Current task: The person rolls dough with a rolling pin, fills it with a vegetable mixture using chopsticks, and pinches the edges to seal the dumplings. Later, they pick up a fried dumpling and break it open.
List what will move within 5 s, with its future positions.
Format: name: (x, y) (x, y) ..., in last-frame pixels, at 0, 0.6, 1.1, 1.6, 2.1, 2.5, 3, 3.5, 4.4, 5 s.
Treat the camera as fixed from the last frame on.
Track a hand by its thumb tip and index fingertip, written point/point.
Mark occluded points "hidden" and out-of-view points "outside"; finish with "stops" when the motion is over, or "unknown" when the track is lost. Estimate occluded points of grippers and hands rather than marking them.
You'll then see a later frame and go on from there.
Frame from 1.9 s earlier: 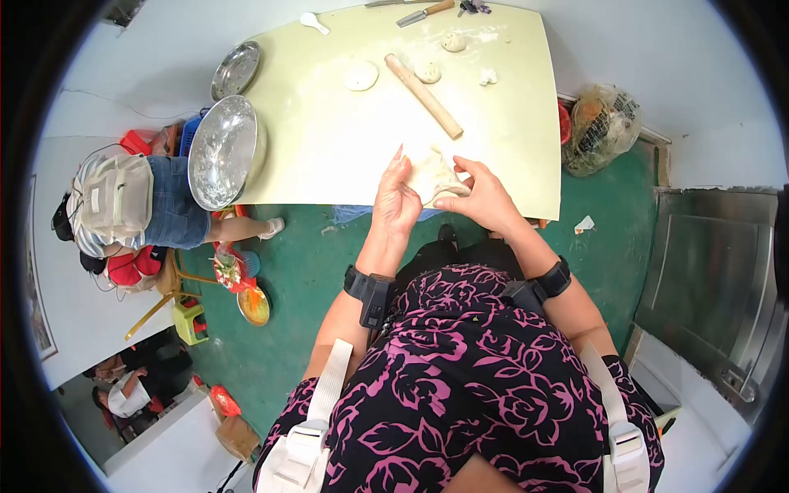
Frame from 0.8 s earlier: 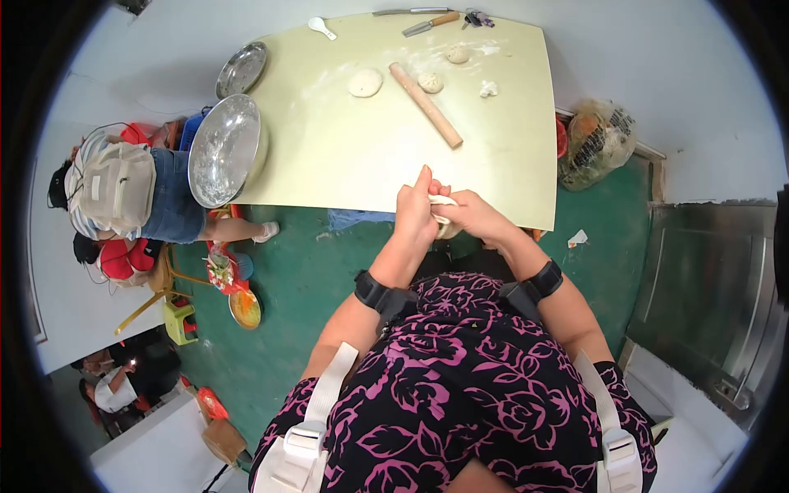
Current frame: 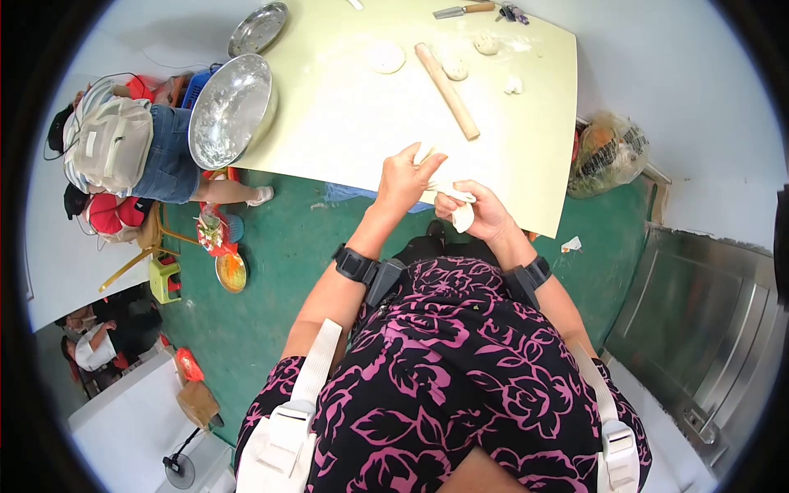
round dough wrapper: (428, 170) (422, 156) (461, 145) (446, 174) (460, 166) (470, 161) (481, 155) (458, 170) (431, 178) (348, 139)
ragged dough scrap: (462, 212) (508, 137) (511, 144) stops
left hand: (440, 157)/(427, 160) (410, 130)/(426, 134) (432, 117)/(470, 116) (387, 128)/(469, 129) (405, 109)/(441, 121) (412, 123)/(433, 146) (440, 147)/(448, 153) (459, 164)/(458, 167) (397, 149)/(435, 141) (305, 104)/(353, 84)
right hand: (464, 175)/(464, 192) (506, 140)/(522, 136) (450, 146)/(465, 129) (451, 147)/(450, 162) (400, 204)/(427, 120) (424, 167)/(435, 130) (488, 126)/(469, 136) (466, 165)/(461, 160) (430, 151)/(428, 151) (304, 118)/(299, 82)

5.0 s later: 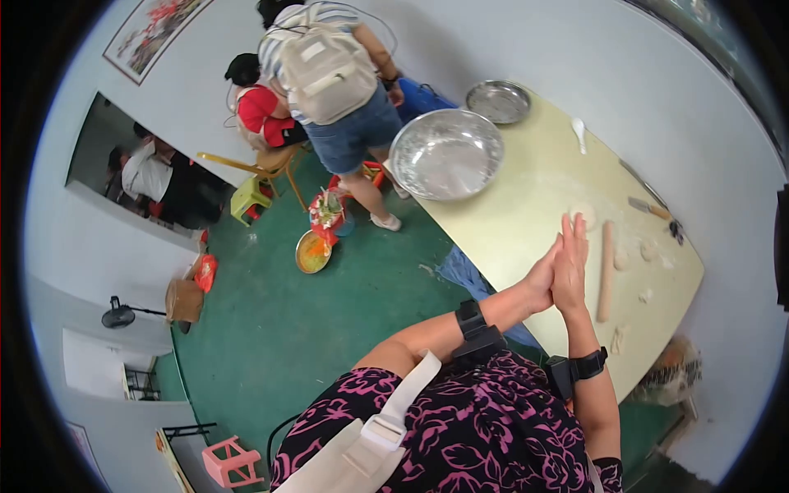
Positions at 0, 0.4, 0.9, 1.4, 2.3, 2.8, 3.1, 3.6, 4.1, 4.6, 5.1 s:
round dough wrapper: (560, 277) (537, 233) (525, 203) (536, 235) (538, 257) (535, 264) (536, 268) (515, 245) (551, 167) (556, 180) (558, 192)
wooden rolling pin: (607, 271) (607, 271) (607, 271) (607, 271) (607, 271) (607, 271) (607, 271) (589, 257) (571, 296) (575, 293) (578, 293)
left hand: (556, 234)/(581, 240) (532, 186)/(575, 203) (509, 163)/(543, 172) (540, 213)/(543, 225) (538, 248)/(538, 256) (536, 252)/(531, 266) (536, 259)/(533, 267) (507, 260)/(511, 234) (549, 172)/(549, 168) (545, 190)/(550, 177) (556, 194)/(555, 183)
right hand: (558, 248)/(566, 217) (564, 188)/(569, 173) (561, 190)/(561, 180) (538, 226)/(546, 222) (545, 241)/(545, 248) (537, 263)/(536, 263) (576, 262)/(590, 265) (583, 273)/(597, 263) (564, 309)/(578, 303) (569, 304)/(580, 300) (568, 301)/(580, 299)

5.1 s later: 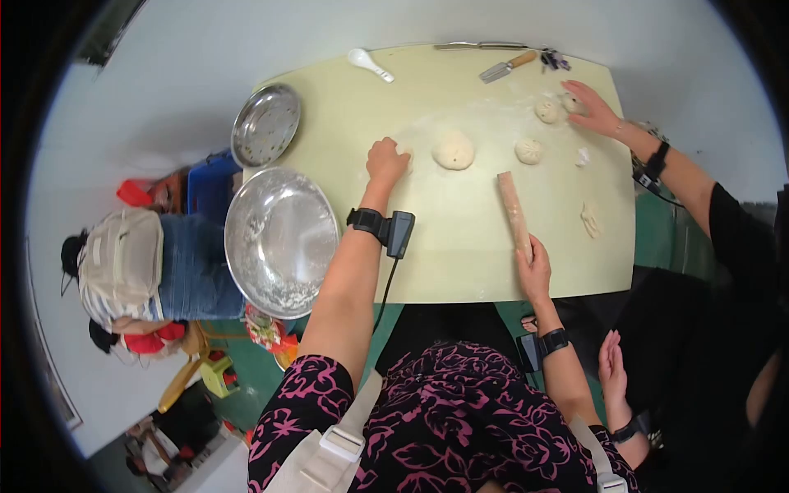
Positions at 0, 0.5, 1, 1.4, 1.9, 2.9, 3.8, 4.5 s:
round dough wrapper: (404, 153) (488, 107) (508, 150) (467, 242) (453, 249) (454, 243) (447, 241) (451, 236)
wooden rolling pin: (519, 229) (521, 227) (523, 228) (518, 233) (470, 244) (482, 234) (464, 244) (469, 235)
left hand: (405, 157)/(393, 144) (489, 97)/(485, 95) (509, 139)/(497, 127) (462, 245)/(451, 226) (460, 282)/(460, 250) (449, 250)/(439, 228) (434, 258)/(426, 243) (457, 279)/(456, 249)
right hand: (518, 252)/(528, 236) (519, 251)/(532, 237) (519, 250)/(532, 236) (517, 263)/(526, 249) (463, 252)/(470, 227) (481, 244)/(487, 228) (464, 252)/(464, 232) (465, 232)/(483, 205)

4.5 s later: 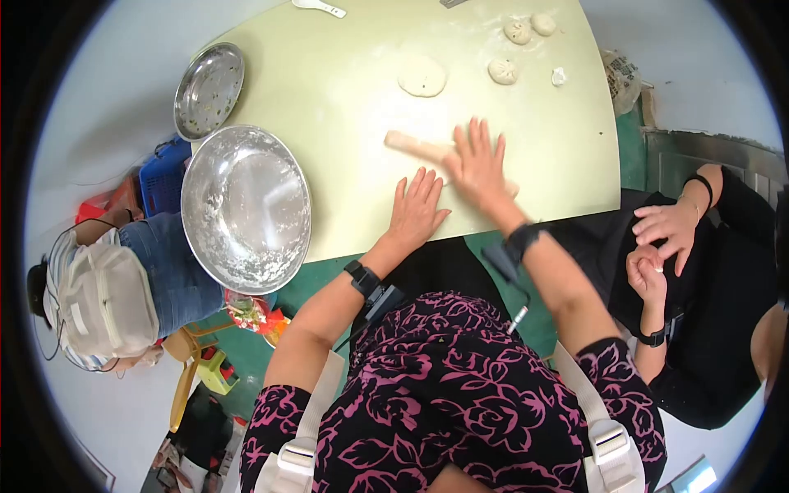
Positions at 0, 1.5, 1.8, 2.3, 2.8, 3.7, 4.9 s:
round dough wrapper: (432, 165) (456, 167) (443, 193) (442, 186) (448, 180) (436, 183) (430, 189)
wooden rolling pin: (451, 161) (494, 155) (463, 190) (457, 188) (480, 156) (454, 190) (441, 183)
left hand: (445, 212)/(439, 179) (439, 181)/(430, 169) (436, 225)/(443, 200) (443, 227)/(443, 198) (435, 165)/(424, 154) (438, 232)/(438, 202) (463, 244)/(448, 202)
right hand: (447, 158)/(462, 128) (493, 174)/(508, 164) (467, 200)/(475, 181) (450, 200)/(461, 168) (475, 163)/(490, 148) (448, 195)/(459, 168) (438, 190)/(429, 164)

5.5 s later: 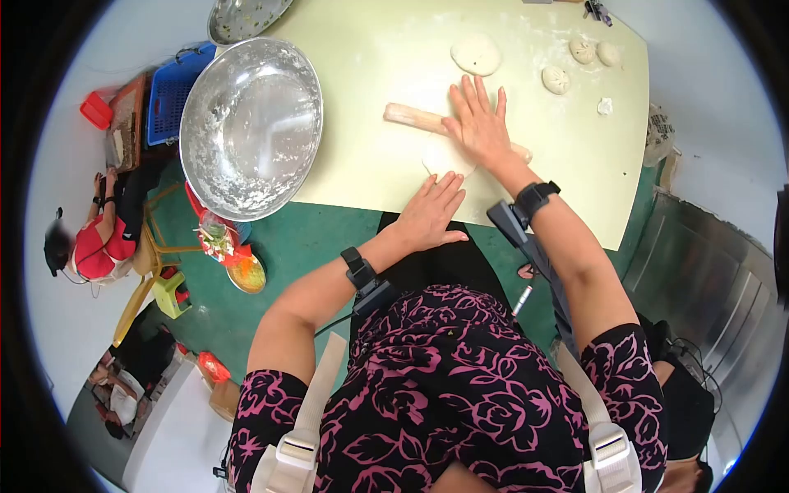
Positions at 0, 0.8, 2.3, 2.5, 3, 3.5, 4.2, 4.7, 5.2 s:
round dough wrapper: (449, 157) (465, 162) (462, 153) (461, 152) (454, 157) (464, 151) (495, 173) (483, 251) (474, 423)
wooden rolling pin: (459, 131) (542, 178) (502, 151) (493, 140) (477, 150) (531, 133) (547, 154) (547, 154) hidden
left hand: (464, 236)/(461, 192) (467, 158)/(454, 152) (456, 161)/(447, 161) (447, 160)/(439, 160) (433, 160)/(432, 170) (453, 142)/(435, 133) (488, 177)/(487, 173) (466, 200)/(463, 185) (490, 421)/(489, 418)
right hand: (446, 124)/(456, 91) (538, 192)/(551, 185) (498, 160)/(510, 142) (490, 154)/(498, 131) (462, 167)/(466, 134) (519, 143)/(536, 131) (495, 168)/(510, 154) (489, 257)/(484, 253) (486, 439)/(487, 430)

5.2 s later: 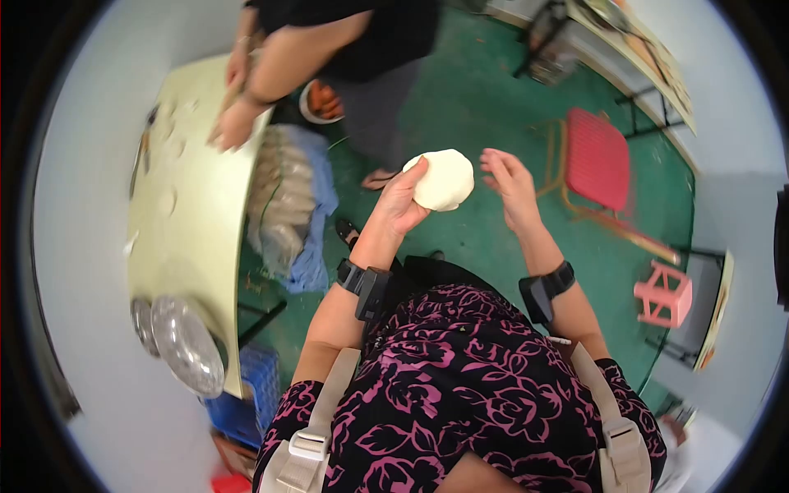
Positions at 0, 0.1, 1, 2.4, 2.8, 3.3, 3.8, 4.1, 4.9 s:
round dough wrapper: (441, 180) (504, 187) (619, 64) outside outside outside outside outside outside
pair of black chopsticks: hidden hidden (663, 18) (636, 17) (644, 17) (632, 2) (629, 7) (626, 9) (633, 17)
left hand: (421, 155)/(440, 155) (499, 164)/(510, 165) (620, 60)/(617, 63) outside outside unknown
right hand: (490, 154)/(481, 155) (528, 173)/(515, 175) (631, 64)/(626, 66) (639, 24)/(638, 25) (645, 21)/(644, 20) (631, 9)/(630, 6) (630, 15)/(627, 13) (627, 19)/(624, 18) (638, 29)/(637, 28)

